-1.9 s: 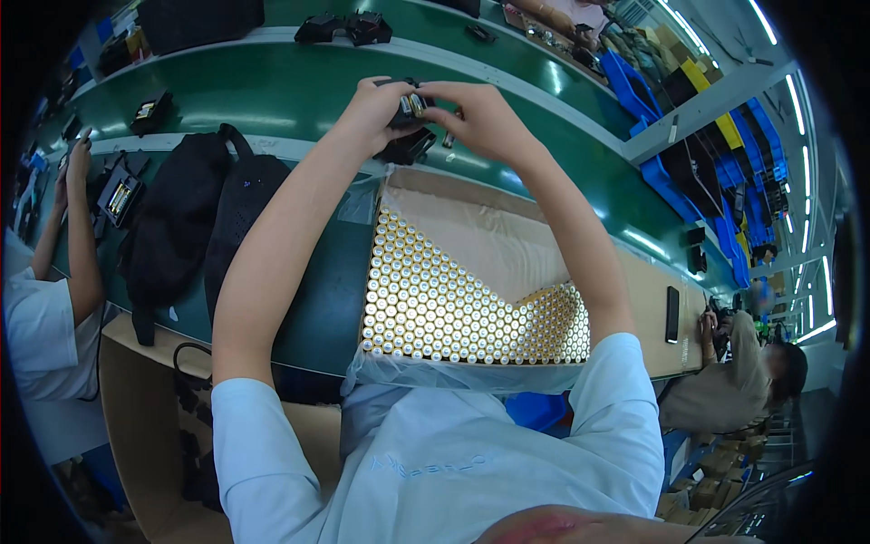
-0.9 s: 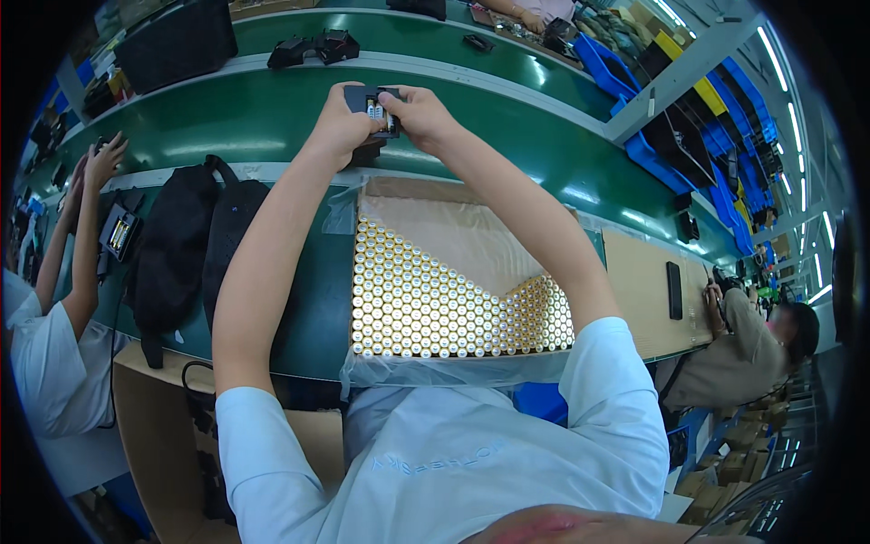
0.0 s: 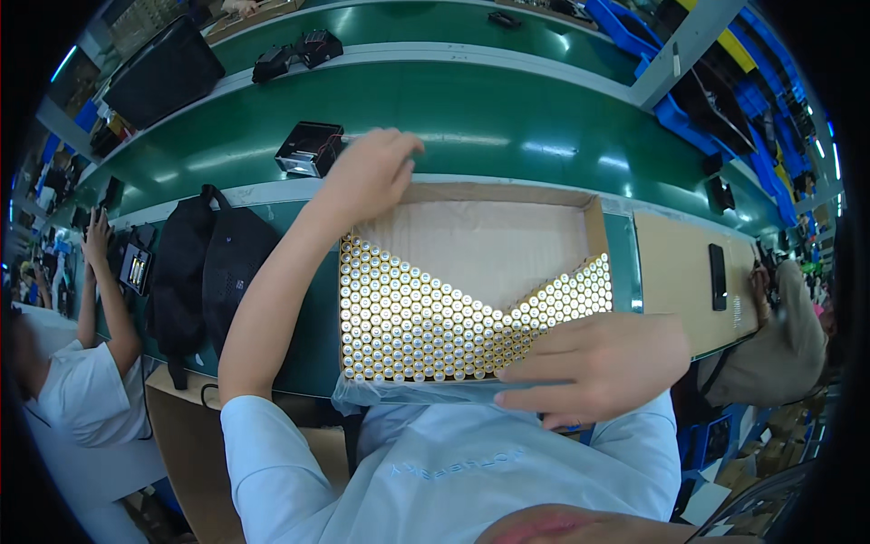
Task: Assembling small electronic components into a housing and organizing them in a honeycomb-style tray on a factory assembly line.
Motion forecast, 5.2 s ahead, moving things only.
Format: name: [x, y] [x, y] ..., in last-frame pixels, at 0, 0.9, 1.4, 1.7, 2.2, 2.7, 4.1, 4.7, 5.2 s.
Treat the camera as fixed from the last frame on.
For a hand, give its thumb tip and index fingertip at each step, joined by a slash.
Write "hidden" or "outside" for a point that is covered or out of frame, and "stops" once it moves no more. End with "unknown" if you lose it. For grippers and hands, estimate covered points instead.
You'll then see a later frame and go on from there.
black plastic housing with battery compartment: [310, 150] [318, 117] [288, 130] stops
bunch of three gold batteries: hidden hidden hidden hidden hidden [556, 287] [537, 271] [535, 254] [544, 217]
left hand: [405, 163]/[413, 137] [312, 172]/[309, 159] [314, 197]/[314, 193] [318, 197]/[318, 195] [306, 191]/[307, 185] [300, 185]/[300, 175] [302, 186]/[300, 180] unknown
right hand: [545, 412]/[512, 384] [542, 329]/[528, 301] [543, 318]/[526, 288] [542, 317]/[524, 288] [571, 289]/[543, 247] [562, 318]/[539, 289] [546, 272]/[527, 265] [535, 256]/[522, 249] [538, 210]/[525, 210]

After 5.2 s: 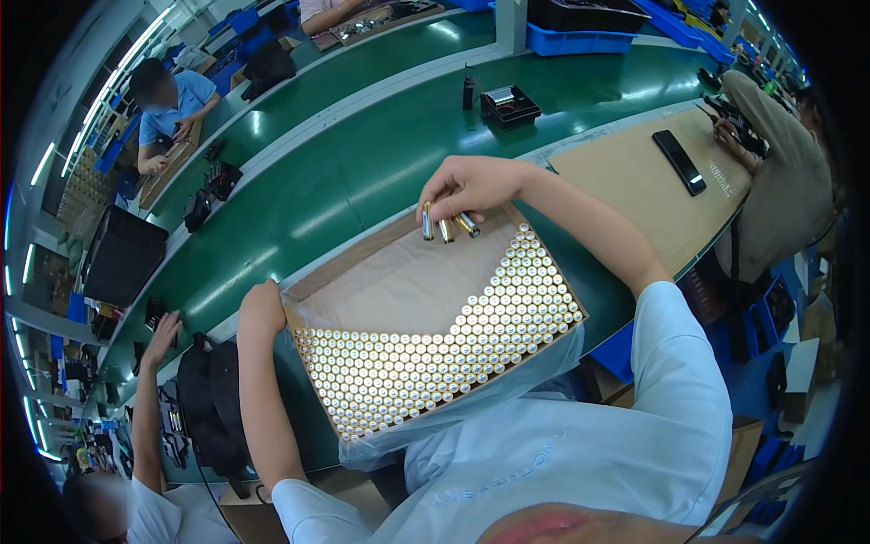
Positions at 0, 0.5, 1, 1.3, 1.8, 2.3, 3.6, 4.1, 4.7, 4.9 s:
black plastic housing with battery compartment: [507, 106] [507, 106] [507, 106] [376, 146] [201, 314] [193, 340] [204, 327] [206, 329] [212, 313] [214, 311]
bunch of three gold batteries: [447, 226] [461, 158] [422, 80] [386, 105] [293, 215] [269, 202] [258, 228] stops
left hand: [270, 306]/[267, 300] [273, 303]/[271, 299] [281, 302]/[280, 300] [270, 278]/[268, 274] [286, 247]/[264, 223] [255, 230]/[266, 224] [240, 228]/[257, 224] [242, 229]/[253, 230] stops
right hand: [436, 225]/[428, 231] [438, 143]/[438, 155] [424, 91]/[433, 94] [397, 114]/[403, 111] [292, 224]/[290, 224] [267, 220]/[277, 219] [261, 236]/[285, 235] [261, 248]/[284, 247] [255, 236]/[275, 239] [252, 237]/[258, 232]

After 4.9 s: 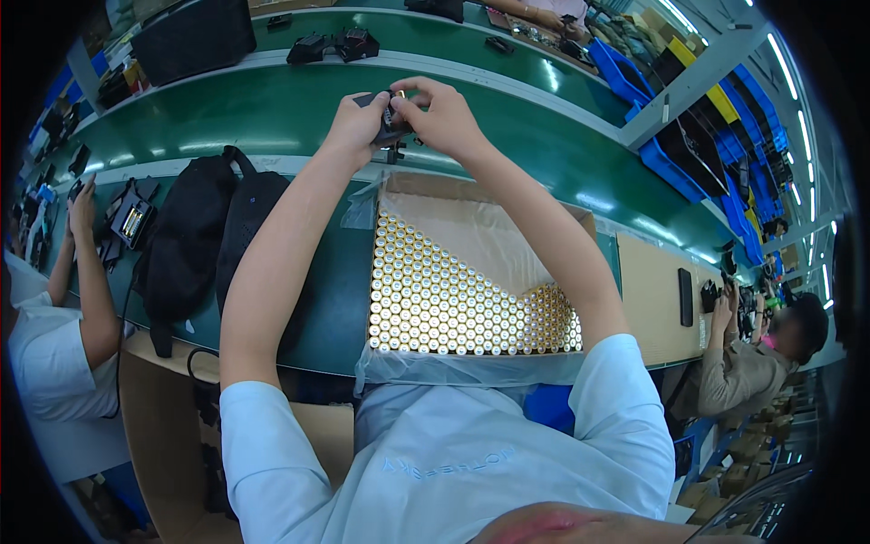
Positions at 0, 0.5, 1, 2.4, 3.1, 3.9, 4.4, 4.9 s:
black plastic housing with battery compartment: [389, 124] [386, 125] [384, 120] [380, 117] [378, 113] [311, 114] stops
bunch of three gold batteries: [397, 105] [393, 113] [384, 113] [386, 108] [371, 109] [354, 110] [337, 112] [337, 112]
left hand: [383, 97]/[387, 102] [376, 114]/[386, 120] [381, 100]/[360, 95] [382, 120]/[362, 91] [351, 132]/[339, 105] [362, 112]/[371, 86] [403, 150]/[426, 140] [399, 168]/[414, 164]
right hand: [396, 107]/[397, 108] [399, 119]/[399, 102] [393, 87]/[389, 74] [392, 95]/[385, 94] [380, 113]/[381, 103] [543, 283]/[525, 281] [537, 307]/[524, 300] [535, 287]/[519, 284]

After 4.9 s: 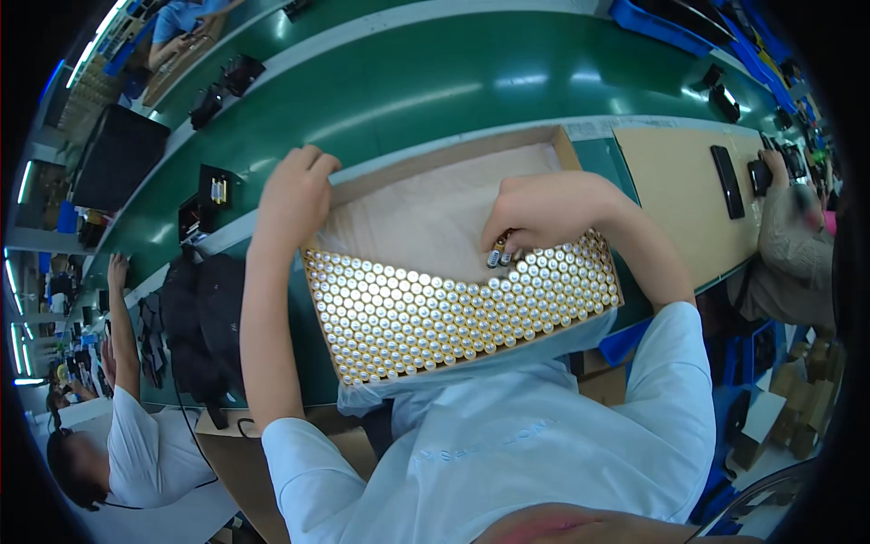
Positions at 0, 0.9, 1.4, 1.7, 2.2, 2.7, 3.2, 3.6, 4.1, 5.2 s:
bunch of three gold batteries: [503, 254] [480, 175] [481, 179] [490, 191] [495, 184] [505, 193] [508, 219] [499, 209] [504, 206] [501, 192]
right hand: [516, 248]/[496, 250] [493, 171]/[475, 168] [493, 171]/[473, 167] [493, 179]/[475, 180] [487, 180]/[479, 181] [504, 200]/[508, 190] [510, 224]/[513, 212] [496, 200]/[503, 187] [502, 203]/[510, 192] [509, 193]/[517, 186]

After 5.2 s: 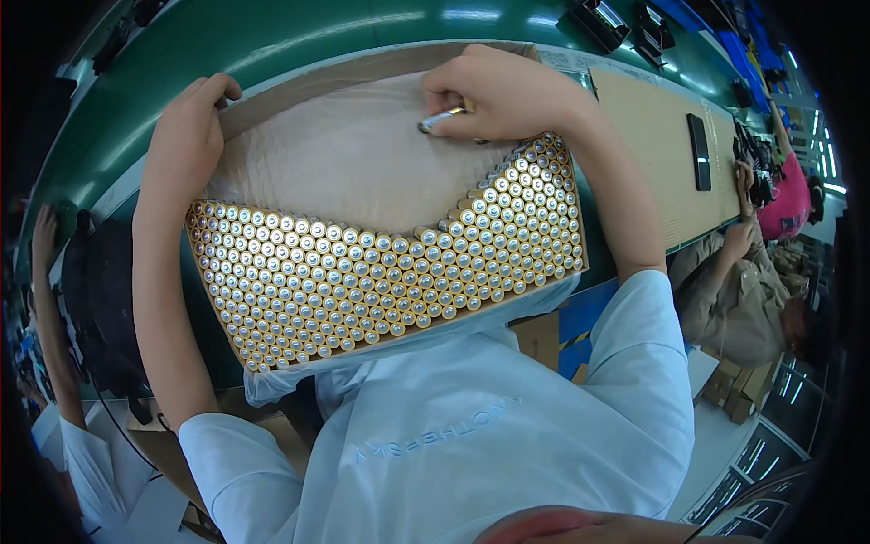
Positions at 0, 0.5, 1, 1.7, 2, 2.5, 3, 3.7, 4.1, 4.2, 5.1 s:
black plastic housing with battery compartment: [598, 23] [598, 23] [598, 23] [598, 23] [598, 23] [598, 23] outside [158, 51] [110, 105] [98, 122] [50, 200]
bunch of three gold batteries: [443, 118] [482, 128] [471, 88] [463, 126] [446, 103] [460, 110] [474, 116] outside [170, 23] [156, 37] [134, 71]
right hand: [453, 120]/[465, 112] [489, 119]/[495, 112] [473, 97]/[480, 93] [464, 117]/[467, 111] [431, 118]/[440, 113] [415, 121]/[427, 109] [427, 123]/[427, 118] outside outside outside [168, 20]/[168, 8]

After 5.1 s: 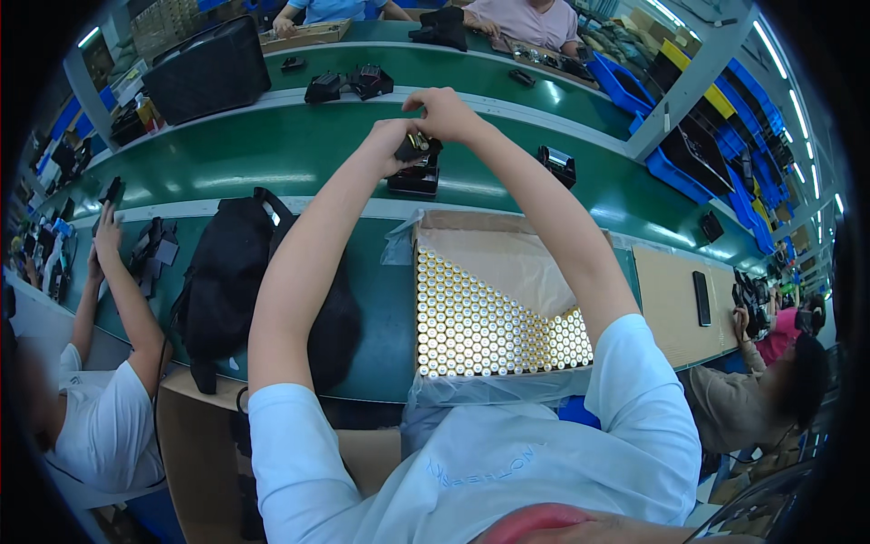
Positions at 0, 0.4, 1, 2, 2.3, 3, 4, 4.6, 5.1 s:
black plastic housing with battery compartment: [413, 160] [403, 159] [413, 158] [256, 168] stops
black plastic housing with battery compartment: [556, 166] [556, 166] [507, 177] [481, 160] [467, 162] [452, 162] [449, 158] [444, 157] [425, 144]
bunch of three gold batteries: [417, 141] [412, 140] hidden [353, 158] [353, 158] [353, 158] [353, 158] [353, 158] hidden
bunch of three gold batteries: hidden hidden hidden hidden [423, 248] [463, 145] [453, 154] [439, 153] hidden
left hand: [415, 128]/[414, 129] [406, 137]/[399, 127] [383, 139]/[376, 113] [461, 166]/[459, 142] [455, 151]/[447, 127] [448, 129]/[445, 123] [453, 142]/[435, 125] [444, 154]/[426, 120] [410, 142]/[402, 115]
right hand: [411, 119]/[409, 108] [413, 121]/[417, 129] [478, 182]/[489, 173] [459, 208]/[454, 201] [432, 254]/[436, 258] [457, 130]/[465, 137] [447, 115]/[446, 104] [450, 132]/[448, 127] [458, 258]/[449, 252]

